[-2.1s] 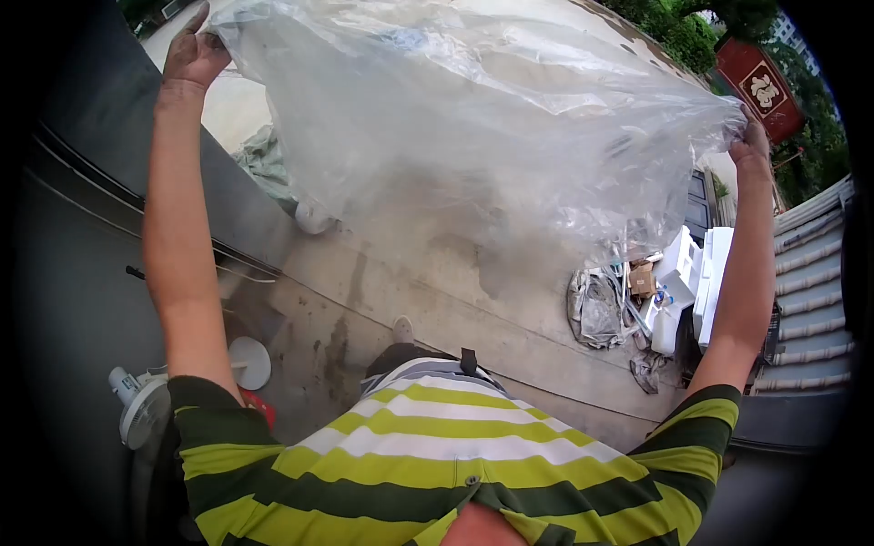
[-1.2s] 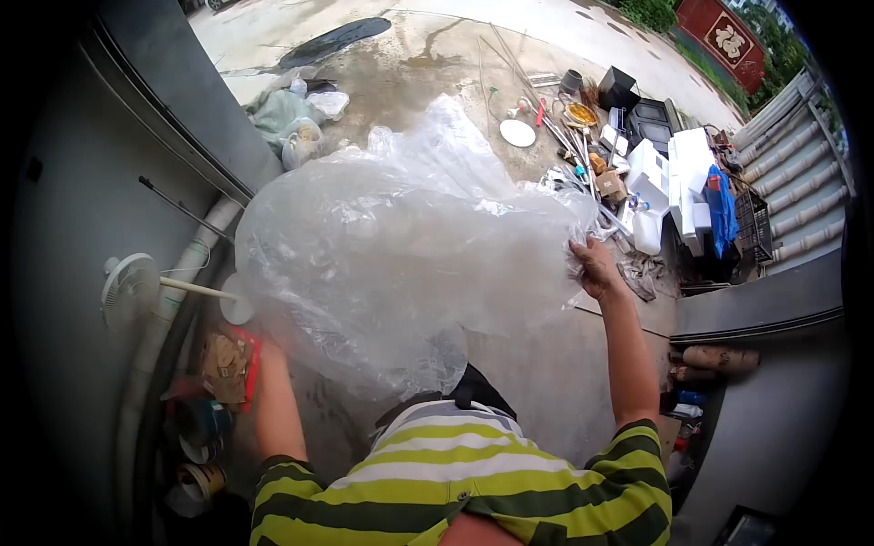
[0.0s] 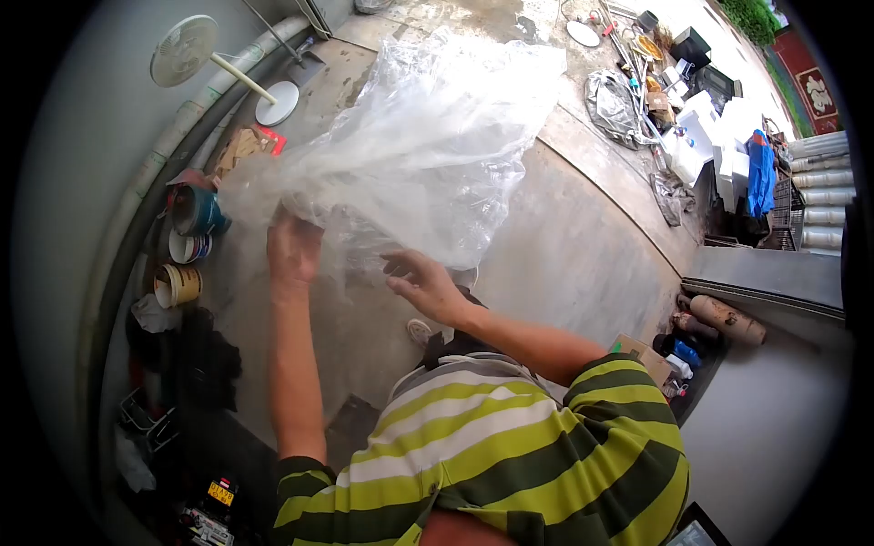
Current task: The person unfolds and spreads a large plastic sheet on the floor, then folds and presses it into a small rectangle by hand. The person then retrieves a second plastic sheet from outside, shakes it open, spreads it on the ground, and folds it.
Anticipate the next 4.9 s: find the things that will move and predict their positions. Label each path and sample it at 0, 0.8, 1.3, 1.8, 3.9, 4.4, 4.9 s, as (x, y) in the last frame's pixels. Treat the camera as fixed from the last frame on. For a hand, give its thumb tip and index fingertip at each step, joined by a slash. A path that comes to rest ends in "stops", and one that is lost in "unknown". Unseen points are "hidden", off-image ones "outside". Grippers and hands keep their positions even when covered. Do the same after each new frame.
large clear plastic sheet: (410, 157) (280, 279) (339, 310) (332, 325) (267, 417) (308, 400) (332, 382)
left hand: (291, 207)/(306, 184) (97, 358)/(103, 352) (314, 312)/(322, 295) (214, 539)/(180, 530) (353, 403)/(341, 381) (369, 477)/(362, 461) (366, 511)/(362, 503)
right hand: (389, 281)/(384, 255) (465, 180)/(460, 170) (283, 463)/(263, 443) (431, 247)/(407, 269) (262, 417)/(255, 407) (303, 424)/(293, 419) (344, 421)/(352, 425)

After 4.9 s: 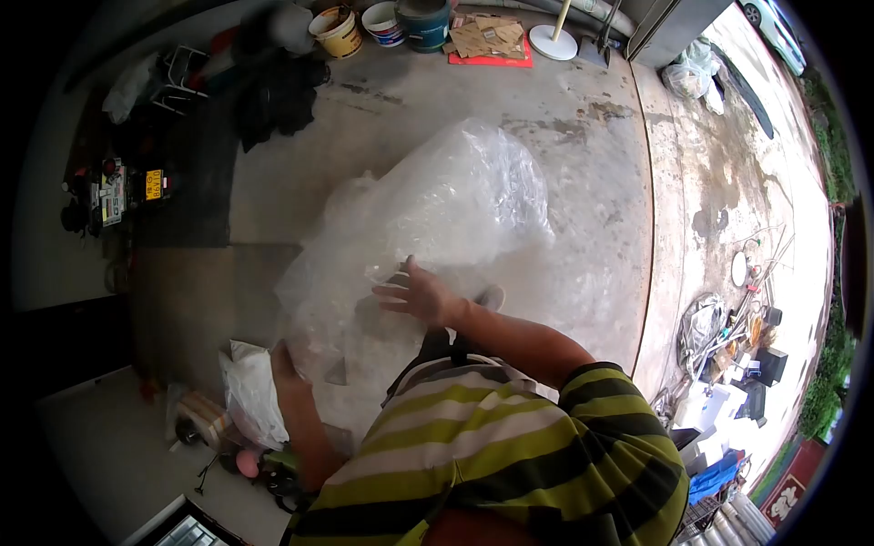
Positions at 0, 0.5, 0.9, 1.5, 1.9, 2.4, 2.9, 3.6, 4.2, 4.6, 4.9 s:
large clear plastic sheet: (417, 225) (275, 258) (279, 246) (447, 257) (463, 46) (482, 105) (519, 185) (540, 336) (501, 398) (473, 442) (469, 449)
left hand: (286, 342)/(293, 332) (116, 410)/(112, 399) (83, 378)/(77, 369) (298, 319)/(300, 315) (134, 19)/(137, 10) (260, 163)/(268, 161) (216, 207)/(217, 198) (312, 312)/(314, 293) (220, 253)/(224, 243) (419, 456)/(448, 455) (423, 446)/(423, 446)
right hand: (411, 261)/(393, 271) (439, 279)/(420, 297) (397, 287)/(379, 287) (607, 343)/(600, 341) unknown

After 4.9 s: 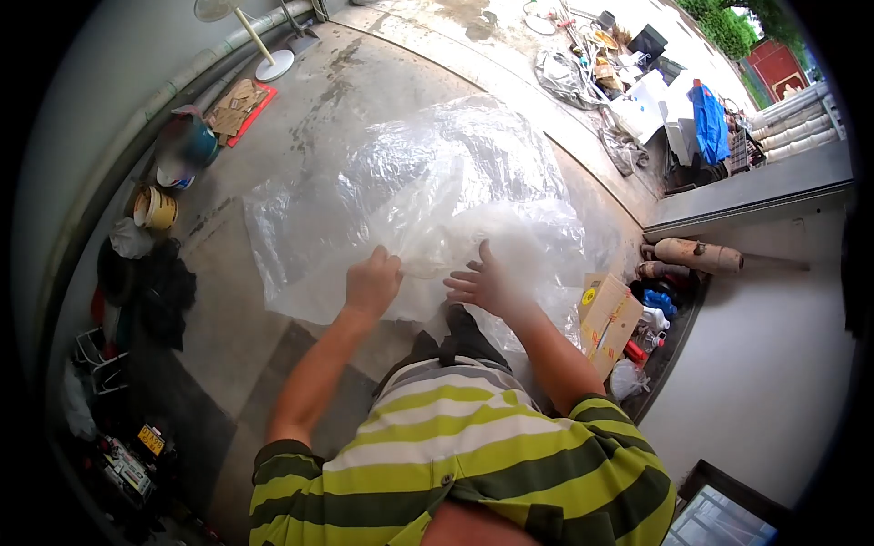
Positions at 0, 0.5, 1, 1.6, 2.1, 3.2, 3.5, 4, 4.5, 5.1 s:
large clear plastic sheet: (423, 218) (421, 215) (365, 221) (288, 81) (339, 221) (239, 140) (341, 163) (382, 211) (366, 207) (205, 119)
left hand: (397, 268)/(394, 264) (330, 312)/(323, 277) (198, 308)/(198, 309) (97, 322)/(95, 319) (76, 220)/(81, 214) (126, 282)/(119, 273) (277, 364)/(278, 362) (292, 387)/(283, 373) (257, 298)/(255, 294) unknown
right hand: (479, 244)/(461, 263) (563, 265)/(556, 259) (536, 169)/(544, 165) outside (516, 17)/(511, 14) outside (514, 208)/(516, 204) (551, 258)/(558, 257) (487, 184)/(499, 182) unknown

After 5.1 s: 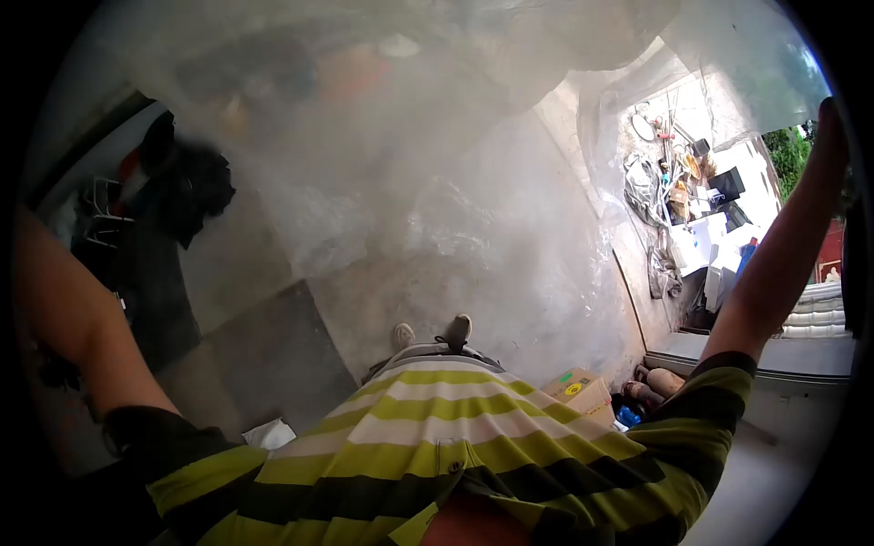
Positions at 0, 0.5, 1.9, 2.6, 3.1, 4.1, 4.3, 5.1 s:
large clear plastic sheet: (430, 123) (425, 204) (311, 254) (287, 305) (290, 330) (339, 316) (343, 315) (332, 318)

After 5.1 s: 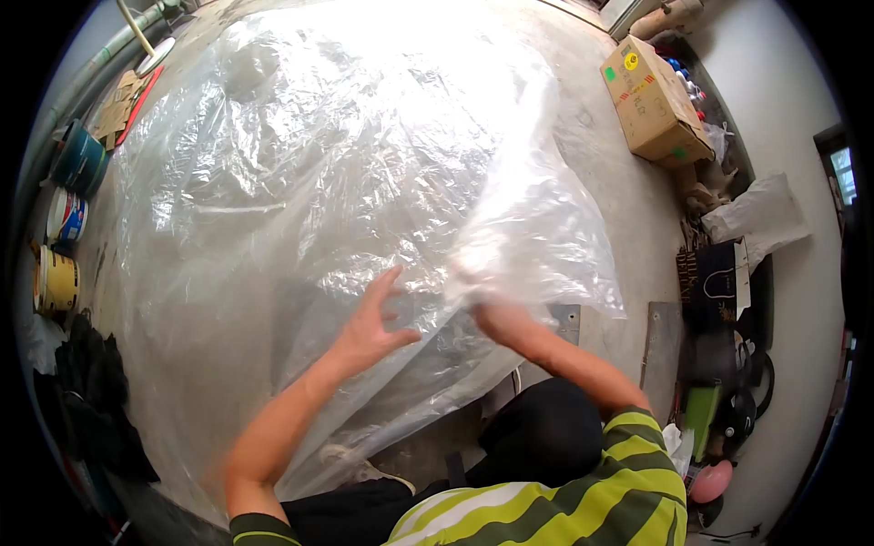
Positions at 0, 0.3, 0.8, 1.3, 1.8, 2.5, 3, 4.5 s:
large clear plastic sheet: (348, 225) (318, 238) (289, 270) (287, 308) (240, 335) (246, 332) (218, 357) (331, 315)
left hand: (417, 319)/(401, 265) (433, 304)/(433, 281) (457, 368)/(460, 323) (303, 440)/(280, 416) (362, 460)/(360, 422) (279, 464)/(272, 447) (232, 503)/(234, 500) (288, 416)/(286, 418)
right hand: (480, 296)/(470, 279) (488, 288)/(471, 263) (480, 241)/(472, 236) (630, 235)/(618, 235) (305, 94)/(306, 108) (278, 312)/(256, 298) (359, 315)/(368, 297) (416, 396)/(382, 381)

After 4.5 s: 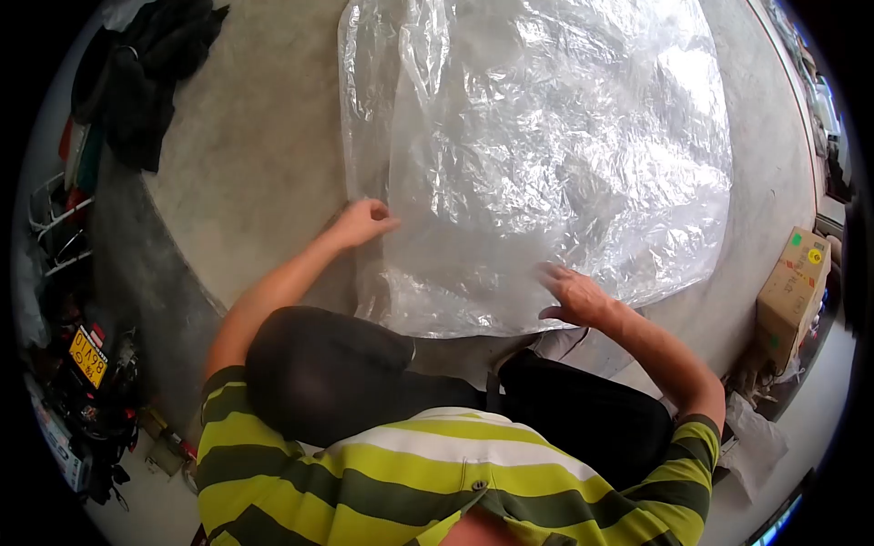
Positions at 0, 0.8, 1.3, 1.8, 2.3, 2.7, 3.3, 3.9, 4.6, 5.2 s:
large clear plastic sheet: (533, 164) (558, 125) (576, 128) (579, 132) (572, 139) (596, 147) (588, 167) (547, 183) (566, 128) (643, 138)
left hand: (388, 210)/(380, 209) (349, 213)/(360, 222) (373, 246)/(373, 243) (336, 237)/(335, 237) (419, 148)/(409, 135) (584, 136)/(592, 117) (576, 128)/(590, 111) (409, 297)/(445, 273) (401, 246)/(391, 229) (618, 349)/(625, 333)
right hand: (545, 309)/(532, 269) (686, 271)/(681, 284) (705, 271)/(709, 273) (716, 268)/(717, 263) (698, 300)/(703, 296) (668, 338)/(674, 335) (680, 352)/(678, 356) (673, 321)/(668, 324) (677, 275)/(680, 268) (687, 355)/(668, 331)

